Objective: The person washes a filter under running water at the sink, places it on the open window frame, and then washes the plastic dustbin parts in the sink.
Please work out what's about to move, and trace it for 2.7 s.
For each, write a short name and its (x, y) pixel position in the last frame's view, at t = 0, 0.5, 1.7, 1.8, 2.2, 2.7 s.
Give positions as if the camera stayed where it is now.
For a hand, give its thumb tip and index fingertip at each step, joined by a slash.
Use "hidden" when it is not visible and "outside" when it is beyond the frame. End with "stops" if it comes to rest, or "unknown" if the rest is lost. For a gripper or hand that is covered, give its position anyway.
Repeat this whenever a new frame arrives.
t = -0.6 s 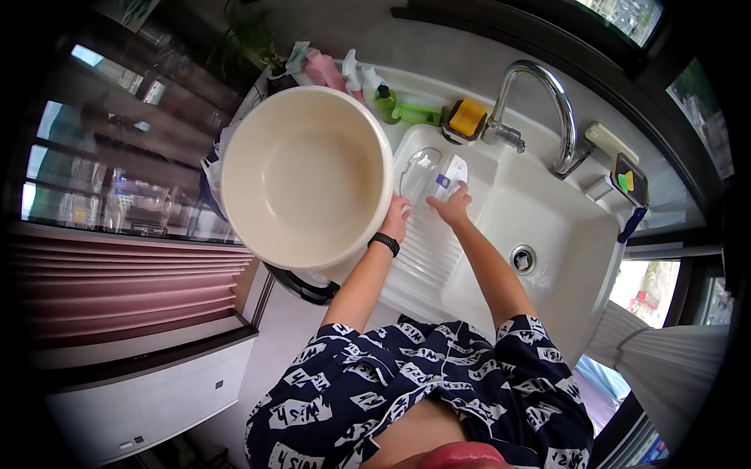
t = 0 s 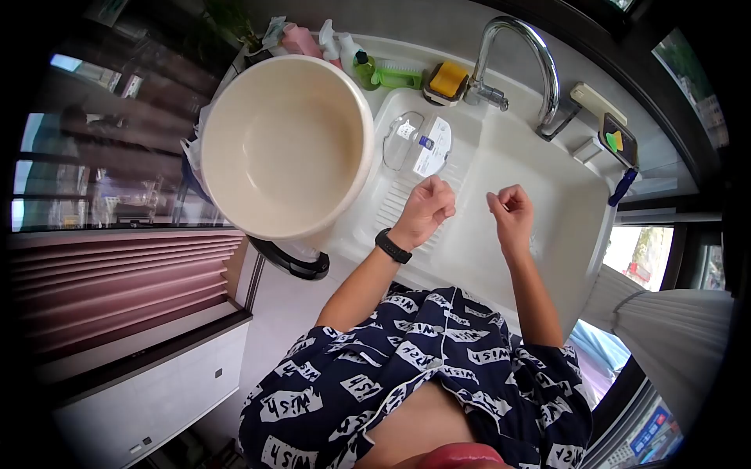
cream plastic wash basin: (286, 147) (286, 147) (305, 201) (307, 208) (327, 219) (317, 237)
left hand: (450, 199)/(435, 201) (416, 241)/(416, 228) (302, 299)/(301, 289) (301, 304)/(301, 295) (305, 305)/(312, 297) (275, 305)/(287, 299)
right hand: (489, 195)/(501, 204) (512, 290)/(515, 281) (515, 222)/(514, 217) (514, 225)/(514, 220) (512, 252)/(511, 246) (512, 263)/(512, 257)

